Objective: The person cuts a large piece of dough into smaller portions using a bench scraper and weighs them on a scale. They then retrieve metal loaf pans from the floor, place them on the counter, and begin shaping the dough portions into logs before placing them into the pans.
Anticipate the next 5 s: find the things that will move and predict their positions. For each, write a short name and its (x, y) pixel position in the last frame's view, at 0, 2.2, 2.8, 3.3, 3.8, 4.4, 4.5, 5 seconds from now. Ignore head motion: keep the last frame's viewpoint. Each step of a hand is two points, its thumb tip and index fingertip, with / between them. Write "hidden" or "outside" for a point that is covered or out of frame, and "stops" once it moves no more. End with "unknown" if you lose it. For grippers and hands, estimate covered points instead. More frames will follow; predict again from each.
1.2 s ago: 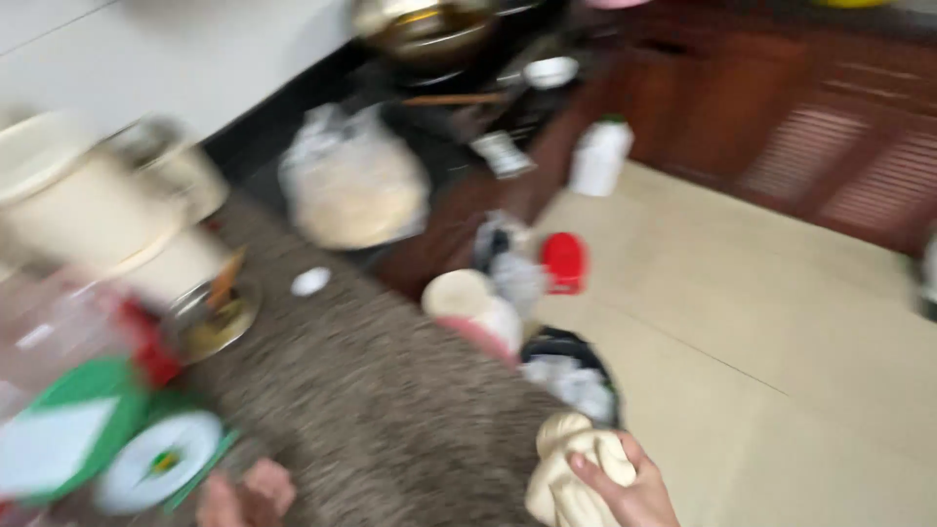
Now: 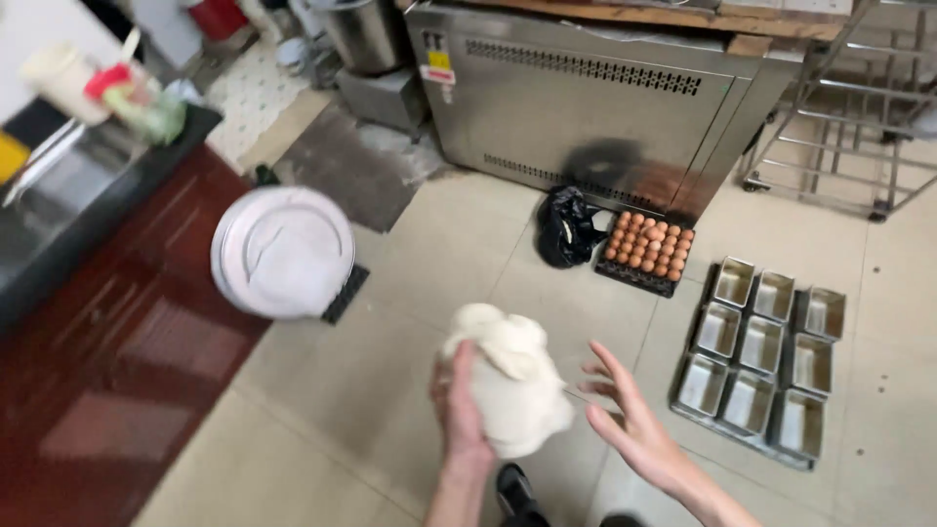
large lump of dough: (505, 381) hidden hidden hidden (664, 315) hidden hidden hidden
black plastic bag: (568, 227) (573, 216) (553, 163) (595, 219) (654, 298) (671, 258) (649, 244) (575, 228)
right hand: (591, 406)/(593, 348) (591, 209)/(593, 221) (577, 114)/(586, 126) unknown

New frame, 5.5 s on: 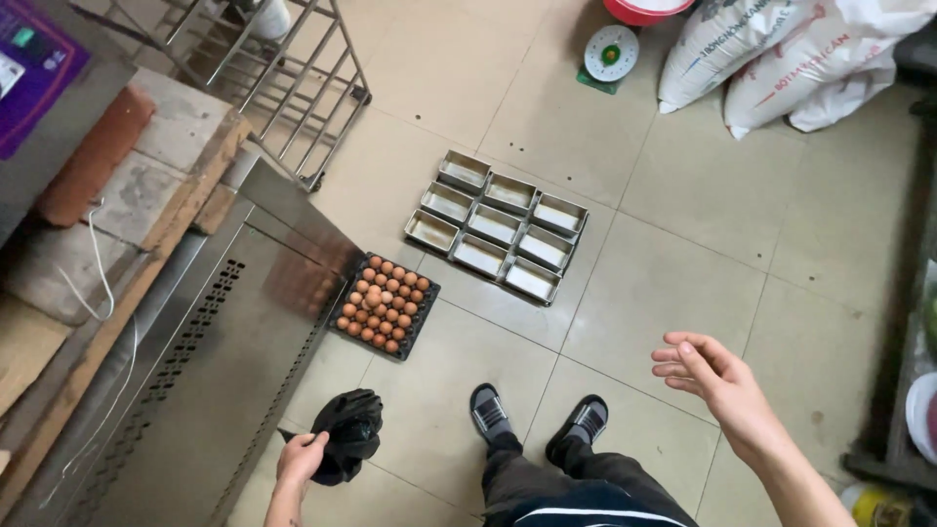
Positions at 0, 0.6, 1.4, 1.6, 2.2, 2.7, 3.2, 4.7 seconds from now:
black plastic bag: (346, 433) (383, 365) (383, 365) (383, 365) (383, 365) (369, 344) (420, 186) (369, 184)
left hand: (325, 430)/(319, 439) (490, 346)/(477, 334) (438, 174)/(429, 173) (414, 206)/(407, 206) (378, 324)/(375, 299) (371, 334)/(362, 346) (354, 149)/(355, 144) (428, 177)/(426, 190)
right hand: (682, 345)/(663, 342) (778, 305)/(752, 305) (612, 179)/(607, 194) (565, 182)/(560, 197) (507, 241)/(507, 251) (493, 251)/(494, 259) (520, 242)/(523, 251) (574, 234)/(571, 244)

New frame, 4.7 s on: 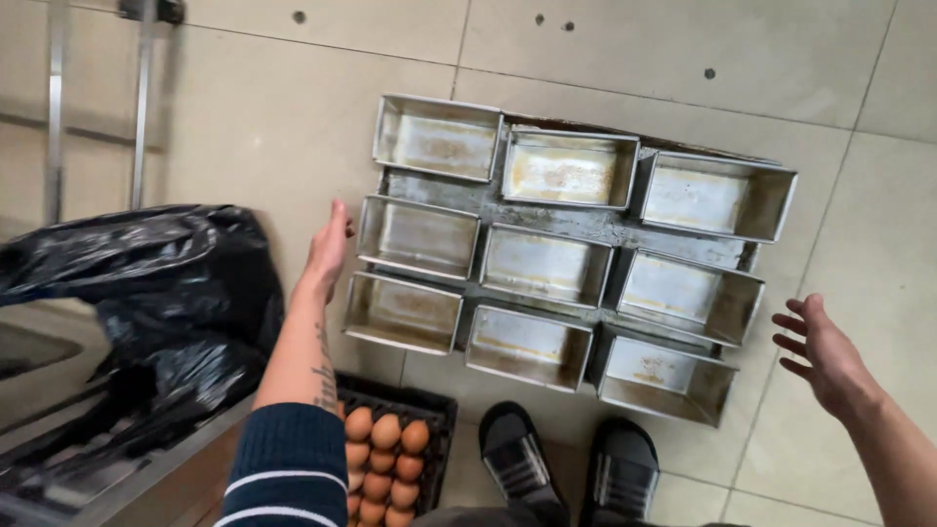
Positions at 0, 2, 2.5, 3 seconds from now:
tray of metal loaf pans: (549, 263) outside outside outside
right hand: (816, 296)/(785, 304) outside outside outside

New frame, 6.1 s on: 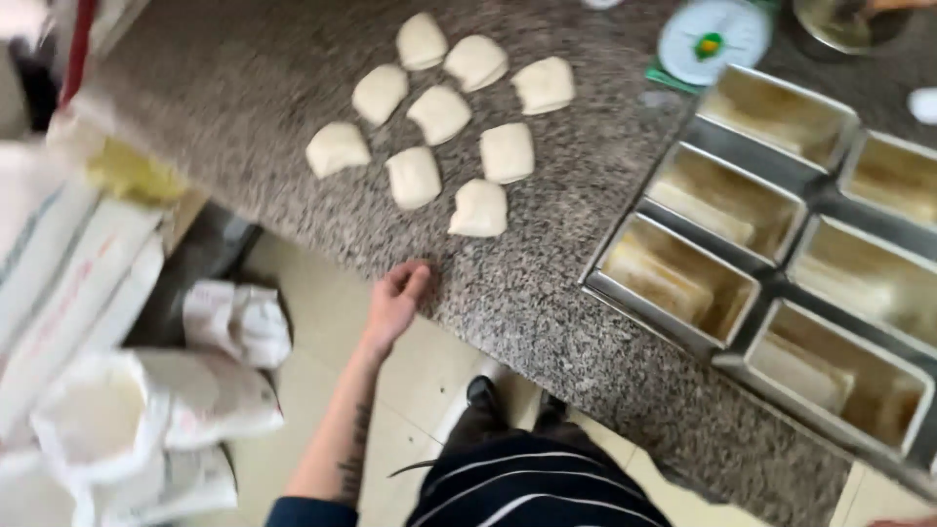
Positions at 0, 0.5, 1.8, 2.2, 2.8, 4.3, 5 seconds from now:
beige plastic utensil basket: (233, 206) (233, 206) (267, 194) (242, 222) (212, 218) (152, 194) hidden
gray rolling pin: hidden hidden hidden (216, 201) (233, 216) (366, 262) (547, 278)
left hand: (423, 271)/(428, 270) (244, 362)/(258, 355) (144, 285)/(163, 288) (196, 233)/(202, 226) (225, 241)/(230, 238) (328, 370)/(354, 333) (389, 187)/(399, 173)
right hand: outside/(694, 454) (279, 335)/(262, 299) (311, 209)/(298, 221) (269, 280)/(270, 280) (249, 278)/(248, 279) (351, 312)/(359, 305) (527, 305)/(558, 288)

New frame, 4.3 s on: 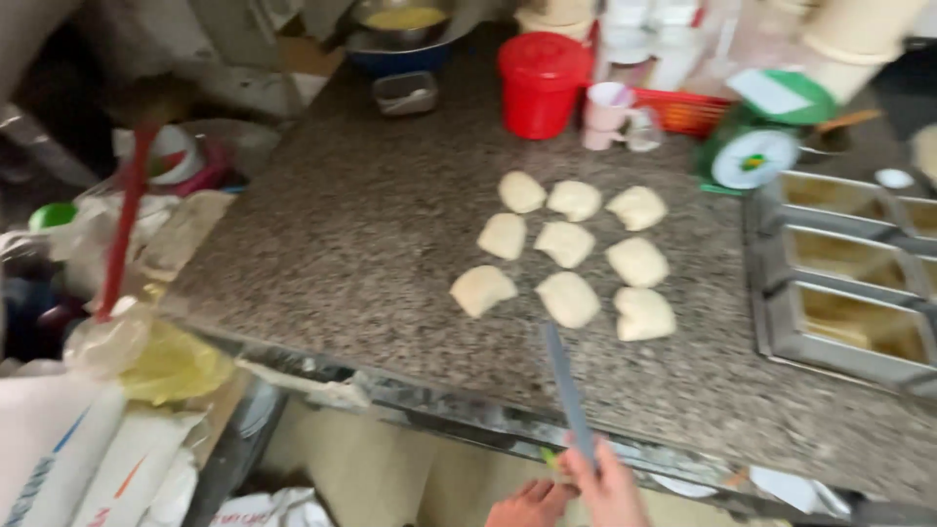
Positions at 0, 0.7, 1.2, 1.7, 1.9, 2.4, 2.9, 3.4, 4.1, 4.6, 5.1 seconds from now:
gray rolling pin: (570, 395) (751, 362) (768, 380) (768, 380) (768, 380) (768, 380) (768, 380) (768, 380) (768, 380) (768, 380) (730, 356)
dough portion: (568, 299) (572, 299) (572, 319) (691, 221) (712, 211) (707, 218) stops
dough portion: (644, 313) (644, 313) (637, 319) (703, 324) (714, 297) (708, 257) stops
dough portion: (637, 262) (637, 262) (637, 262) (637, 262) (637, 262) (637, 262) (631, 265) (621, 247) (681, 286) (676, 297) (651, 323)
left hand: outside/(592, 479) (580, 314)/(575, 299) (600, 316)/(590, 285) (723, 189)/(695, 185) (724, 182)/(686, 185) (536, 287)/(531, 286) (548, 312)/(546, 309) (607, 219)/(608, 229) (663, 264)/(663, 281) (701, 291)/(670, 294) (671, 364)/(669, 340)
right hand: (572, 456)/(566, 448) (741, 394)/(764, 368) (619, 310)/(633, 284) (696, 293)/(710, 295) (713, 268)/(729, 269) (699, 241)/(740, 223) (612, 254)/(626, 249) (640, 224)/(631, 235) (679, 267)/(670, 288) (742, 259)/(667, 277) (738, 390)/(749, 381)

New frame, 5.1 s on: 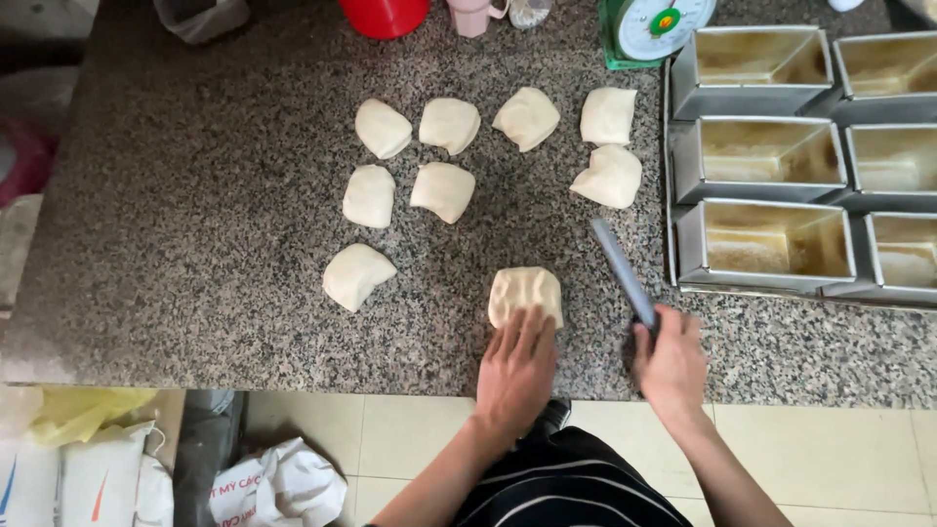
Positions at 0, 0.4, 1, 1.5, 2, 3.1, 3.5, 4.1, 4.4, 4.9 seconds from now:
gray rolling pin: (632, 290) (545, 269) (525, 294) (527, 342) (521, 290) (468, 224) stops
left hand: (552, 341)/(549, 313) (493, 294)/(506, 259) (498, 237)/(484, 205) (500, 342)/(488, 304) (493, 295)/(482, 259) (501, 253)/(507, 226) (519, 316)/(523, 281) (526, 330)/(528, 301) (524, 339)/(525, 308) (528, 348)/(527, 318)
right hand: (642, 326)/(654, 310) (553, 279)/(563, 260) (550, 222)/(567, 202) (555, 331)/(567, 296) (554, 283)/(568, 249) (527, 259)/(524, 226) (532, 318)/(527, 288) (537, 336)/(534, 311) (531, 343)/(535, 322) (530, 354)/(532, 325)

